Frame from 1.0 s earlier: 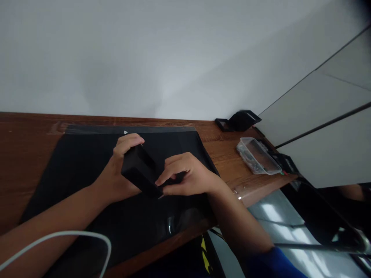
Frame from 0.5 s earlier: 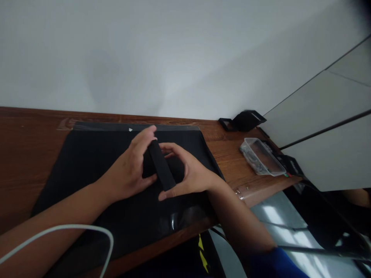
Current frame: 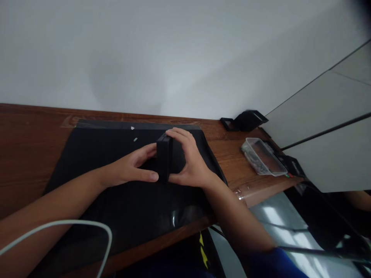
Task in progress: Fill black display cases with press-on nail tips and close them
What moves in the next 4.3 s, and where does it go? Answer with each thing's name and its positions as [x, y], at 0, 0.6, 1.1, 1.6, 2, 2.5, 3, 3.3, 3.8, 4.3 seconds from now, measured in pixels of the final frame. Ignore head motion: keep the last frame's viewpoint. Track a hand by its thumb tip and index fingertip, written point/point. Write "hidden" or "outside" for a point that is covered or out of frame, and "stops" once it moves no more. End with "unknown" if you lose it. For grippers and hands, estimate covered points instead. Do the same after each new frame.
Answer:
black hinged display case: [165, 158] [162, 156] [161, 157] [163, 159] [159, 162] [160, 161] [161, 157] [165, 151] [163, 146] [156, 145]
left hand: [157, 177]/[172, 147] [162, 163]/[165, 139] [164, 165]/[161, 142] [165, 170]/[162, 144] [162, 178]/[162, 143] [161, 177]/[163, 143] [156, 173]/[161, 135] [158, 165]/[161, 149] [149, 150]/[149, 150] [150, 164]/[146, 147]
right hand: [163, 176]/[162, 133] [154, 180]/[156, 151] [161, 182]/[155, 153] [163, 184]/[157, 153] [159, 185]/[156, 151] [161, 185]/[162, 164] [179, 166]/[176, 156] [182, 153]/[179, 143] [182, 133]/[185, 127] [173, 131]/[181, 129]

